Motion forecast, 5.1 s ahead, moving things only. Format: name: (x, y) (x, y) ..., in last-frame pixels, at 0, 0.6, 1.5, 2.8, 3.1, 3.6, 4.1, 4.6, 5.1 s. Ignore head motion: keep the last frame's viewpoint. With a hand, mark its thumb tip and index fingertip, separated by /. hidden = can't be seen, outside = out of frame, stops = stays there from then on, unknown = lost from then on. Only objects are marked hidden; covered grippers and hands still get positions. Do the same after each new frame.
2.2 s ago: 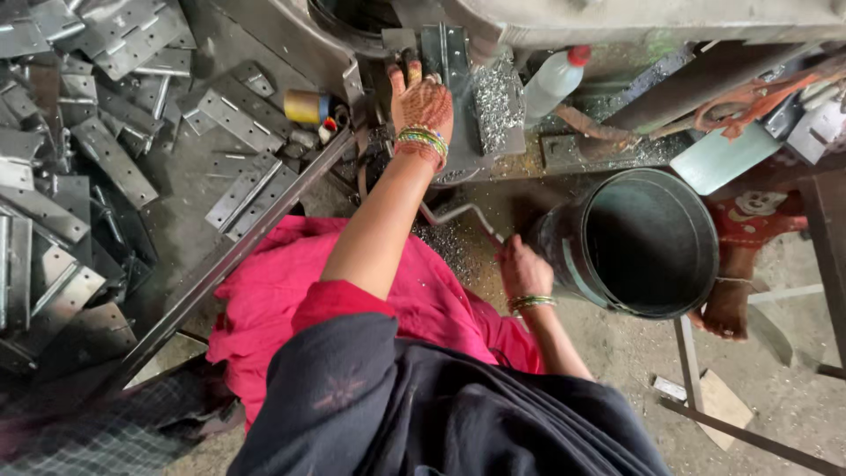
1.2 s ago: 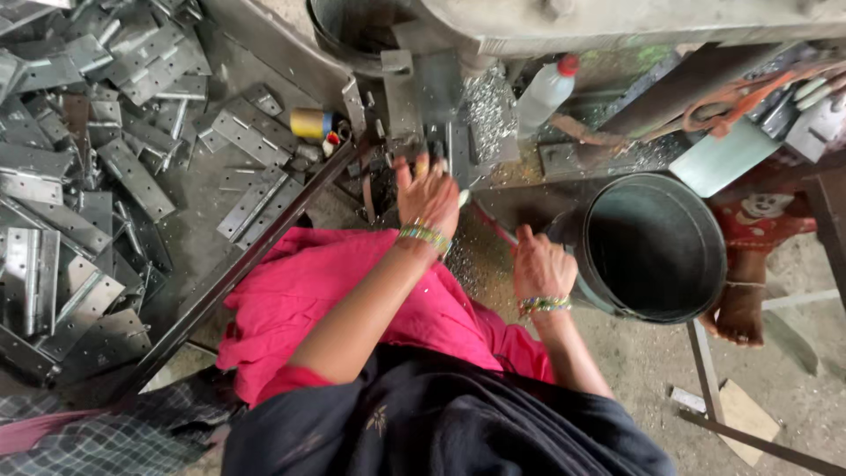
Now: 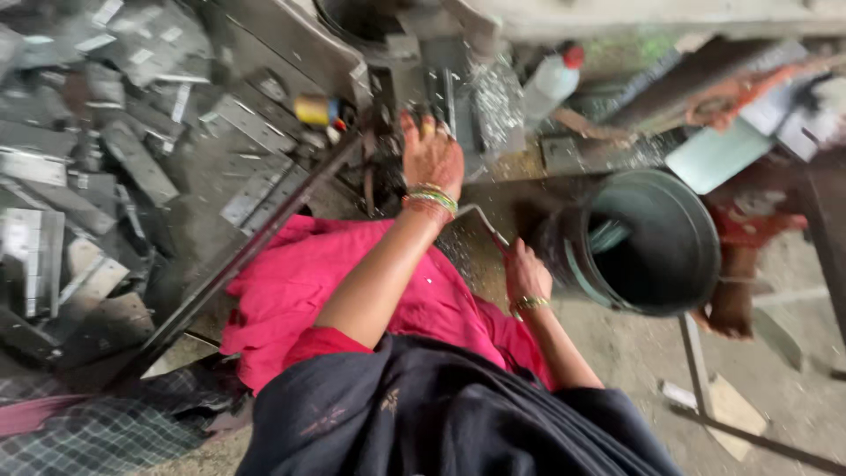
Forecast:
bent metal lever handle: (475, 208) (477, 207) (485, 212) (482, 204) (481, 203) (479, 202) (467, 198) (491, 210) (478, 203)
steel hinge: (449, 103) (449, 74) (444, 66) (444, 66) hidden hidden hidden hidden hidden
steel hinge: (263, 196) (263, 196) (266, 196) (452, 113) (460, 102) (450, 79) (439, 89) (450, 140) (456, 127)
left hand: (452, 145)/(442, 139) (453, 126)/(446, 125) (270, 199)/(231, 173) (454, 151)/(448, 152) (461, 143)/(455, 142) (448, 113)/(440, 117) (437, 146)/(431, 133) (485, 133)/(478, 137) (467, 157)/(454, 146)
right hand: (503, 253)/(513, 246) (509, 259)/(520, 247) (517, 255)/(527, 249) (522, 252)/(535, 246) (517, 254)/(530, 249) (524, 257)/(536, 249) (524, 243)/(531, 240) stops

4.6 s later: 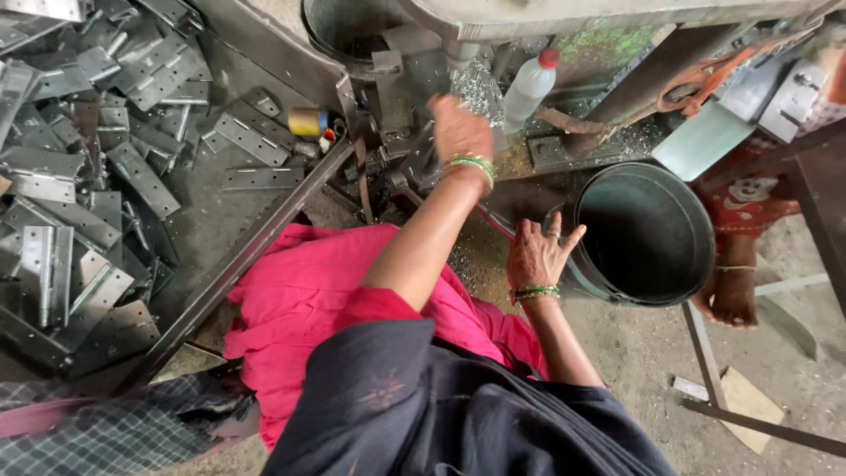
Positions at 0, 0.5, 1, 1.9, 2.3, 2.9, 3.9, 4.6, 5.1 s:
steel hinge: (436, 143) (442, 132) (436, 113) (429, 82) (435, 74) (432, 84) (432, 84) hidden hidden
steel hinge: (255, 134) (255, 134) (255, 134) (255, 134) (255, 134) (234, 122) (446, 143) (433, 108) (440, 101)
left hand: (469, 135)/(463, 139) (454, 159)/(441, 150) (441, 153)/(437, 144) (431, 132)/(426, 127) (430, 110)/(425, 93) (246, 125)/(222, 120) (460, 179)/(453, 163) (442, 147)/(438, 147) (438, 143)/(434, 143)
right hand: (520, 240)/(526, 234) (516, 243)/(525, 236) (504, 255)/(513, 248) (504, 256)/(517, 253) (513, 257)/(521, 256) (514, 259)/(520, 255) (520, 232)/(529, 228) (507, 250)/(523, 240) (505, 254)/(518, 243)

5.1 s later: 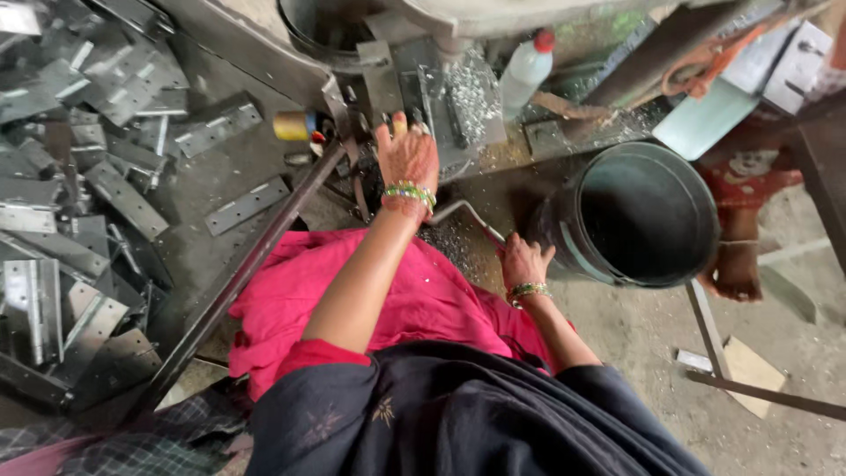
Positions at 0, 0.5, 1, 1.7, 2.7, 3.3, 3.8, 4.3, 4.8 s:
bent metal lever handle: (464, 202) (460, 206) (457, 204) (462, 207) (463, 205) (468, 216) (477, 219) (474, 211) (470, 208)
steel hinge: (424, 100) (417, 93) (415, 90) (434, 155) (424, 111) (417, 79) stops
steel hinge: (215, 127) (215, 127) (215, 127) (215, 127) (215, 127) (215, 127) (215, 139) (237, 165) (432, 152)
left hand: (426, 144)/(422, 143) (418, 123)/(412, 123) (419, 135)/(414, 123) (440, 168)/(432, 163) (434, 143)/(425, 139) (420, 118)/(412, 109) (264, 160)/(244, 146) (228, 178)/(201, 169) (430, 169)/(421, 173)

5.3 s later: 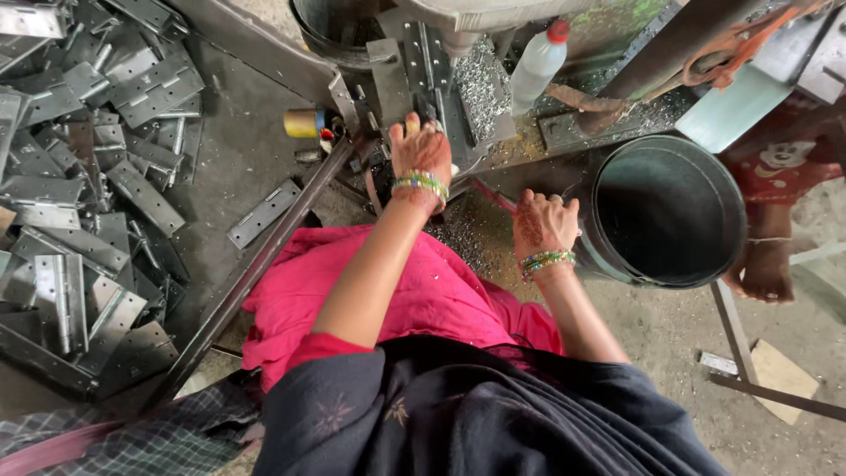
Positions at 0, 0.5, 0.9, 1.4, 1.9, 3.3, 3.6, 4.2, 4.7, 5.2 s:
bent metal lever handle: (472, 181) (476, 187) (477, 187) (476, 198) (489, 194) (481, 194) (474, 199) (482, 192) (487, 192) (488, 183)
steel hinge: (438, 119) (432, 92) (431, 76) (428, 54) (453, 155) (440, 92) (423, 69) (426, 59) stops
steel hinge: (264, 214) (264, 214) (264, 214) (264, 214) (264, 214) (264, 214) (264, 214) (264, 214) (264, 214) (263, 190)
left hand: (440, 150)/(437, 143) (439, 133)/(438, 130) (439, 118)/(436, 110) (428, 92)/(423, 86) (445, 173)/(447, 157) (445, 132)/(437, 122) (441, 119)/(433, 104) (433, 100)/(424, 88) (377, 152)/(370, 131) (266, 204)/(262, 189)
right hand: (518, 218)/(529, 214) (517, 236)/(533, 226) (517, 234)/(532, 224) (506, 241)/(520, 237) (517, 226)/(531, 219) (511, 241)/(526, 233) (509, 242)/(525, 236) (518, 235)/(535, 231) (527, 244)/(541, 241) (524, 232)/(539, 227)

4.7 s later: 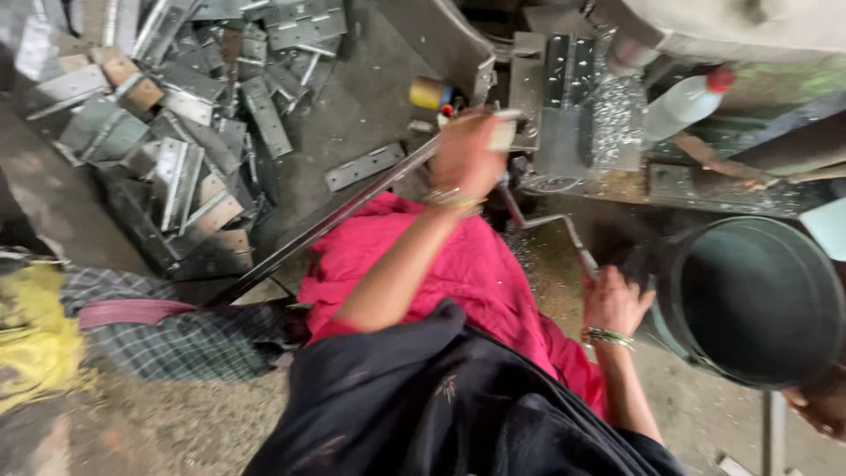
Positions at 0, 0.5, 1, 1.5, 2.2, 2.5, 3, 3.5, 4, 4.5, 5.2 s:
steel hinge: (364, 167) (371, 141) (459, 121) (564, 139) (564, 100) (568, 86) (572, 66) (568, 167) (567, 144) (574, 124) (564, 107)
left hand: (488, 142)/(491, 120) (364, 155)/(365, 140) (447, 136)/(447, 111) (560, 170)/(548, 164) (559, 151)/(550, 142) (557, 137)/(553, 129) (557, 112)/(552, 106) (553, 192)/(556, 175) (566, 173)/(555, 162) (561, 160)/(553, 150) (557, 155)/(547, 146)
right hand: (587, 282)/(602, 284) (590, 270)/(607, 270) (577, 278)/(584, 277) (593, 264)/(613, 268) (571, 266)/(587, 269) (582, 264)/(600, 266) (564, 270)/(581, 269) (600, 261)/(618, 258) (594, 263)/(612, 263) (579, 284)/(593, 285) (577, 266)/(596, 267)

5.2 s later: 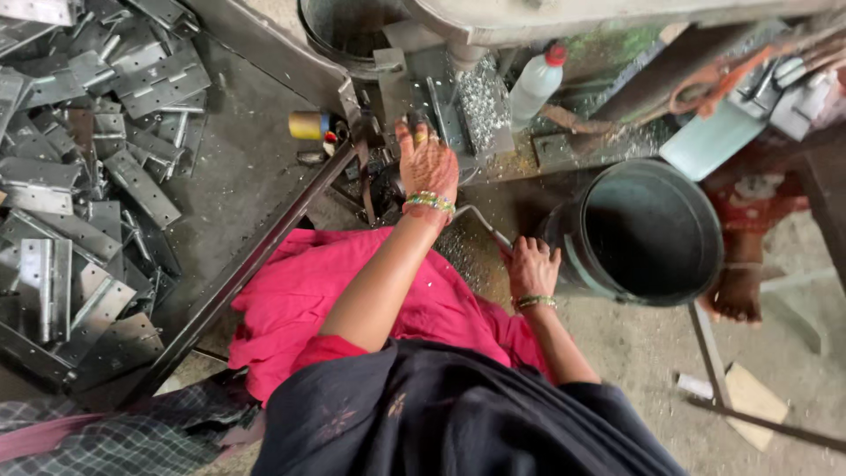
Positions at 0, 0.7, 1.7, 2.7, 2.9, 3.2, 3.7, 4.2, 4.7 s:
bent metal lever handle: (471, 208) (473, 198) (487, 219) (485, 219) (482, 202) (472, 203) (472, 213) stops
steel hinge: (436, 112) (437, 89) (436, 81) (436, 81) (436, 81) (436, 81) (436, 81) hidden hidden
steel hinge: hidden hidden hidden (258, 171) (316, 160) (443, 156) (442, 133) (442, 115) (435, 103)
left hand: (447, 156)/(437, 150) (444, 137)/(436, 142) (239, 143)/(227, 143) (239, 185)/(241, 187) (298, 175)/(296, 156) (432, 160)/(429, 138) (461, 168)/(442, 159) (447, 158)/(438, 151) (436, 141)/(432, 134)
right hand: (504, 249)/(521, 245) (507, 246)/(526, 248) (510, 266)/(526, 264) (505, 264)/(527, 263) (514, 244)/(531, 239) (513, 247)/(530, 242) (509, 263)/(523, 256) (505, 265)/(518, 259) (508, 266)/(523, 266)

